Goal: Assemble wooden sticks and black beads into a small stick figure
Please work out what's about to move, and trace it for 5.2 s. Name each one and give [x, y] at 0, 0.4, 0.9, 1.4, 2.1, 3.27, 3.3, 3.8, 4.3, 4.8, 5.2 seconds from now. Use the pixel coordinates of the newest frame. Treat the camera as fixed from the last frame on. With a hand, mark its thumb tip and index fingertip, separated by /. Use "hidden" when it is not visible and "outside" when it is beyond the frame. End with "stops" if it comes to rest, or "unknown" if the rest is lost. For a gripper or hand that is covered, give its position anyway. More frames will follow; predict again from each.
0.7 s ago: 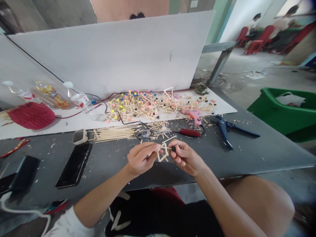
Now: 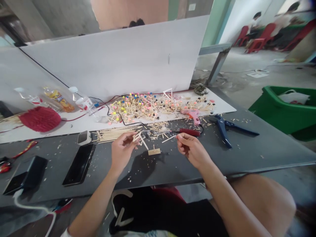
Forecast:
small wooden stick figure: [141, 140] [137, 154] stops
small plastic bag of black clay: [145, 133] [145, 133] [145, 133] [143, 133] [153, 138] [152, 139] [152, 139] [153, 140] [153, 142] [140, 131] [139, 131]
left hand: [140, 139]/[137, 135] [135, 153]/[133, 152] [127, 148]/[128, 142] [147, 138]/[149, 129] [157, 142]/[161, 133] [154, 142]/[157, 128] [154, 142]/[157, 128] [158, 146]/[158, 135] [157, 146]/[159, 135] [146, 132]/[146, 125] [143, 132]/[144, 128]
right hand: [178, 136]/[179, 141] [174, 138]/[175, 141] [171, 139]/[172, 142] [169, 139]/[170, 142] [160, 139]/[158, 137] [157, 141]/[157, 142] [156, 141]/[157, 142] [158, 140]/[157, 142] [157, 146]/[155, 147] [175, 132]/[171, 129] [173, 134]/[170, 133]

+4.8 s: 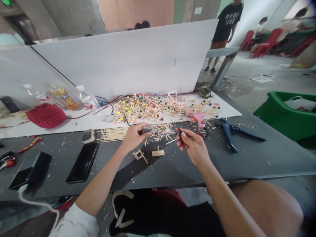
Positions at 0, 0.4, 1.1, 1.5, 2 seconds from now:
small plastic bag of black clay: [145, 131] [144, 131] [143, 132] [143, 137] [143, 137]
left hand: [152, 133]/[151, 125] [148, 133]/[149, 129] [150, 131]/[147, 127] [146, 127]/[144, 124] [145, 126]/[144, 124]

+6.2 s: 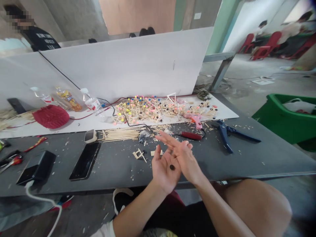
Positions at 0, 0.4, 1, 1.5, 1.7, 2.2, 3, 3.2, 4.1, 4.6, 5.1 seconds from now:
small wooden stick figure: [139, 155] [139, 155] [139, 155] [141, 144] [161, 139] [169, 153] [168, 155] [168, 155] [170, 160] [167, 165] [165, 165]
black clay bead: [172, 167] hidden hidden hidden hidden [171, 143] [168, 145] [168, 145] [169, 151] [170, 154] [169, 155]
left hand: [162, 144]/[178, 140] [154, 142]/[170, 137] [135, 156]/[133, 151] [140, 143]/[139, 137] [159, 138]/[157, 136] [169, 150]/[167, 148] [169, 152]/[167, 149] [169, 152]/[166, 148] [170, 156]/[169, 153] [168, 161]/[167, 159] [168, 161]/[167, 159]
right hand: [181, 143]/[161, 134] [165, 161]/[160, 158] [169, 149]/[166, 149] [178, 140]/[173, 139] [179, 140]/[178, 135] [174, 143]/[170, 140] [172, 146]/[166, 143] [171, 147]/[166, 144] [171, 149]/[167, 140] [171, 157]/[166, 151] [172, 156]/[166, 150]

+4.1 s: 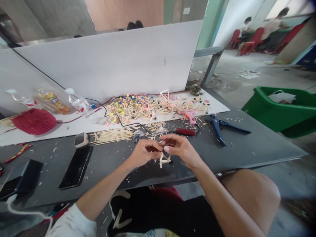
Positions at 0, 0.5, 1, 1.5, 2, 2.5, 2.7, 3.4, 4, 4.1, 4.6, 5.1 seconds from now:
small wooden stick figure: [164, 159] [161, 165] [160, 165] [163, 164] [162, 158] [155, 149] [155, 149] [156, 147] [156, 141] [157, 141] [158, 144] [161, 154]
black clay bead: [163, 150] [164, 154] [163, 155] [164, 155] [163, 150] [162, 147] [162, 146] [164, 146] [163, 144] stops
left hand: [164, 155]/[163, 152] [163, 160]/[161, 159] [162, 161]/[161, 159] [164, 161]/[162, 157] [163, 155]/[161, 151] [158, 148]/[161, 148] [158, 148]/[161, 148] [158, 147]/[162, 147] [158, 149]/[162, 149] [158, 150]/[163, 150] [159, 148]/[162, 148] [162, 148]/[160, 144]
right hand: [165, 147]/[161, 138] [165, 156]/[160, 150] [166, 155]/[159, 150] [166, 154]/[163, 153] [164, 153]/[161, 145] [162, 151]/[160, 142] [161, 150]/[159, 144] [162, 150]/[160, 144] [163, 147]/[162, 143] [163, 147]/[162, 144] [164, 149]/[162, 143] [168, 145]/[165, 141]

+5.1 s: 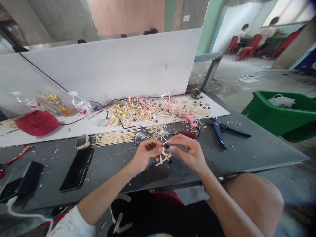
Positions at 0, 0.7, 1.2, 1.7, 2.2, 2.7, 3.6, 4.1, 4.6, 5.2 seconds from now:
small wooden stick figure: [163, 156] [164, 158] [166, 162] [165, 159] [162, 150] [161, 149] [164, 161] [166, 164] stops
black clay bead: [166, 146] [167, 149] [167, 150] [166, 150] [167, 149] [167, 149] [167, 152] [168, 155] stops
left hand: [164, 150]/[162, 147] [164, 152]/[164, 146] [165, 157]/[164, 147] [164, 153]/[162, 146] [162, 152]/[162, 149] [161, 152]/[162, 150] [165, 155]/[165, 147] [166, 157]/[166, 149] stops
right hand: [170, 148]/[168, 143] [169, 150]/[166, 145] [169, 151]/[166, 152] [167, 153]/[165, 148] [167, 153]/[166, 146] [166, 153]/[165, 147] [169, 153]/[167, 149] stops

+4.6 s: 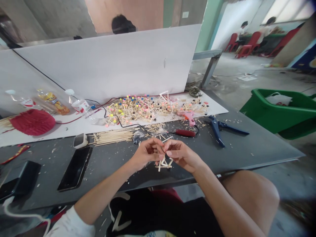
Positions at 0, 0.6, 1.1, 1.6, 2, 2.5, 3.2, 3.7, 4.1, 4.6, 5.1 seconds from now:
small wooden stick figure: [164, 163] [163, 163] [163, 162] [164, 163] [164, 162] [165, 152] [157, 145] [157, 147] [159, 149] [162, 152] [162, 154]
black clay bead: [167, 157] [167, 155] [166, 153] [167, 156] [167, 155] [167, 151] [163, 143] [163, 144] [162, 141] [164, 144] [164, 144]
left hand: [165, 158]/[163, 147] [165, 156]/[163, 146] [164, 156]/[163, 146] [164, 158]/[163, 147] [164, 158]/[163, 147] [164, 155]/[161, 147] [159, 149]/[158, 145] [159, 150]/[158, 146] [159, 146]/[155, 140] [161, 148]/[163, 142] [163, 148]/[162, 146]
right hand: [167, 153]/[167, 150] [168, 153]/[167, 149] [173, 148]/[168, 147] [168, 155]/[167, 150] [169, 151]/[167, 149] [170, 144]/[169, 142] [168, 144]/[166, 138] [165, 147]/[161, 141] [168, 143]/[164, 137] [168, 144]/[164, 141] [166, 144]/[163, 142]

